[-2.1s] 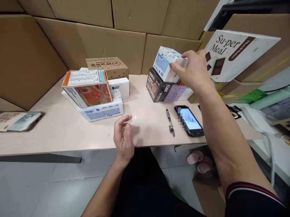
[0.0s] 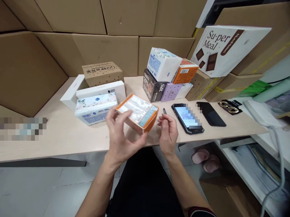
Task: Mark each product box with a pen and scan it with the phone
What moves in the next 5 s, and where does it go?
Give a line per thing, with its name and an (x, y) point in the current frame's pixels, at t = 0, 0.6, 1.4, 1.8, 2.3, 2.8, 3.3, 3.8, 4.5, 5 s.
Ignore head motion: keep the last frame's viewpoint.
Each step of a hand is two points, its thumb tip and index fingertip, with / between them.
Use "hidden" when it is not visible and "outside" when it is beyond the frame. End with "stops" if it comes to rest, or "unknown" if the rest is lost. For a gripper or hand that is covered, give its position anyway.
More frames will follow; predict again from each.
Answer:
small orange printed box: (138, 113) (142, 120) (143, 121) (144, 118) (142, 118) (143, 118) (140, 116) (146, 117) stops
black and clear pen: (164, 112) (164, 112) (164, 112) (164, 112) (164, 112) (164, 112) (164, 112) (164, 117) (168, 120) (167, 118)
right hand: (164, 121)/(161, 115) (143, 132)/(158, 113) (140, 136)/(155, 115) (152, 128)/(159, 114) (154, 122)/(152, 116) (152, 124)/(149, 115) (156, 123)/(150, 117) (163, 120)/(163, 113) (163, 123)/(166, 121) (162, 121)/(165, 117)

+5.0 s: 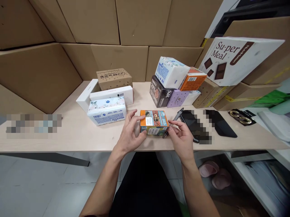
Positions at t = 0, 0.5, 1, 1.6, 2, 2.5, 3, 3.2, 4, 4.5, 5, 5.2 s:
small orange printed box: (154, 122) (154, 121) (150, 127) (155, 126) stops
black and clear pen: (174, 123) (177, 124) (185, 132) (186, 120) (169, 113) (166, 113) (165, 113) (165, 113) (164, 119) (164, 138) stops
rugged black scanner phone: (195, 125) (195, 125) (195, 125) (195, 125) (195, 125) (195, 125) (195, 125) (195, 125) (195, 125) (187, 121) (191, 125) (190, 125)
left hand: (144, 130)/(145, 118) (146, 123)/(144, 114) (142, 127)/(138, 121) (153, 138)/(153, 127) (152, 138)/(153, 128) (153, 138)/(154, 128) (152, 138)/(153, 128) (152, 138)/(153, 128) (150, 136)/(152, 127) (150, 136)/(152, 127) stops
right hand: (168, 126)/(171, 122) (176, 127)/(175, 121) (177, 127)/(182, 127) (173, 110)/(172, 113) (156, 111)/(157, 117) (155, 114)/(155, 120) (155, 114)/(155, 119) (154, 114)/(155, 119) (169, 125)/(162, 116) (178, 124)/(184, 112) (186, 130)/(202, 120) (183, 133)/(202, 119)

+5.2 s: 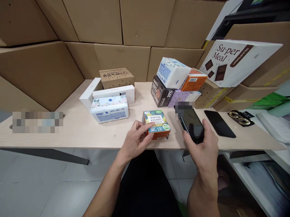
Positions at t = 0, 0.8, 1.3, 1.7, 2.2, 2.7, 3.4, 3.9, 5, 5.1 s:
small orange printed box: (156, 124) (150, 125) (151, 124) (151, 125) (154, 125) (155, 124) (151, 120) (147, 95) (150, 97) (150, 97)
rugged black scanner phone: (191, 124) (165, 125) (166, 125) (166, 125) (174, 123) (191, 125) (194, 125) stops
white and blue tissue pack: (110, 109) (110, 109) (110, 109) (110, 109) (110, 109) (110, 109) (110, 109) (110, 109) (146, 122) (146, 122)
left hand: (152, 134)/(154, 123) (151, 133)/(152, 118) (151, 133)/(153, 118) (151, 133)/(153, 118) (150, 133)/(152, 118) (151, 134)/(152, 120) (142, 130)/(149, 120) (139, 126)/(143, 119) (126, 122)/(126, 122) (127, 121)/(127, 122)
right hand: (183, 132)/(203, 118) (162, 136)/(177, 119) (163, 137)/(179, 118) (163, 136)/(180, 118) (169, 134)/(191, 117) (187, 130)/(202, 121) (145, 129)/(153, 116) (142, 101)/(149, 93) (167, 128)/(162, 126) (168, 128)/(163, 127)

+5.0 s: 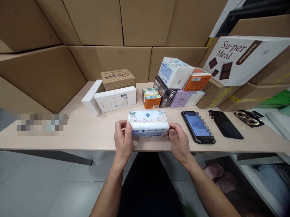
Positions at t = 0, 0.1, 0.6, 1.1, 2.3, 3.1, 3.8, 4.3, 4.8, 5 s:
black and clear pen: (163, 138) (163, 138) (163, 138) (163, 138) (170, 119) (176, 120) (179, 126) (179, 126) (180, 125) (182, 125)
left hand: (127, 124)/(128, 124) (129, 123)/(129, 124) (130, 131)/(126, 124) (129, 136)/(130, 120) (136, 130)/(139, 126) (128, 125)/(124, 117) (132, 127)/(126, 117) (139, 135)/(127, 118) (143, 138)/(138, 121) (143, 137)/(142, 125)
right hand: (170, 130)/(164, 128) (171, 129)/(165, 129) (165, 131)/(164, 126) (172, 130)/(168, 126) (168, 122)/(167, 113) (174, 122)/(174, 119) (168, 125)/(168, 121) (174, 124)/(175, 120) (176, 124)/(177, 120) (178, 124)/(179, 121)

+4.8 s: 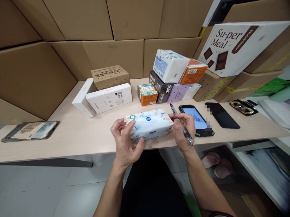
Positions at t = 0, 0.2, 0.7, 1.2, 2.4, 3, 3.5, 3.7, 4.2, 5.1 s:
black and clear pen: (182, 124) (183, 124) (204, 108) (168, 106) (165, 106) (183, 106) (168, 117) (161, 108) (165, 132) (165, 132)
rugged black scanner phone: (196, 120) (196, 120) (196, 120) (196, 120) (196, 120) (196, 120) (196, 120) (196, 120) (195, 119) (189, 118)
left hand: (141, 137)/(135, 121) (142, 137)/(140, 125) (141, 135)/(143, 128) (142, 135)/(142, 128) (141, 135)/(142, 129) (141, 134)/(142, 128) (139, 133)/(140, 125) stops
right hand: (175, 120)/(175, 116) (176, 119)/(178, 116) (180, 97)/(183, 101) (147, 110)/(148, 113) (146, 113)/(149, 118) (156, 106)/(157, 110) (170, 119)/(162, 110) (166, 118)/(158, 114) (179, 117)/(181, 105) (181, 130)/(204, 112)

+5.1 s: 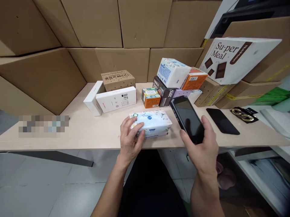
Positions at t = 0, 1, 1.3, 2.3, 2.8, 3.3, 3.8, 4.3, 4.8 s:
rugged black scanner phone: (188, 119) (150, 128) (151, 127) (175, 120) (190, 121) (191, 126) stops
white and blue tissue pack: (150, 124) (142, 125) (142, 125) (149, 123) (150, 123) (148, 124) (156, 95) (150, 87) (152, 87)
left hand: (142, 131)/(144, 124) (141, 131)/(146, 121) (141, 131)/(146, 121) (142, 131)/(142, 119) (142, 130)/(143, 121) (138, 129)/(139, 120) (128, 128)/(119, 118) (130, 125)/(125, 116) (110, 104)/(105, 92)
right hand: (181, 131)/(202, 115) (157, 138)/(172, 119) (158, 137)/(172, 119) (172, 130)/(194, 114) (187, 126)/(200, 118) (165, 130)/(170, 108) (160, 106)/(169, 89) (153, 92)/(161, 81) (161, 104)/(160, 103)

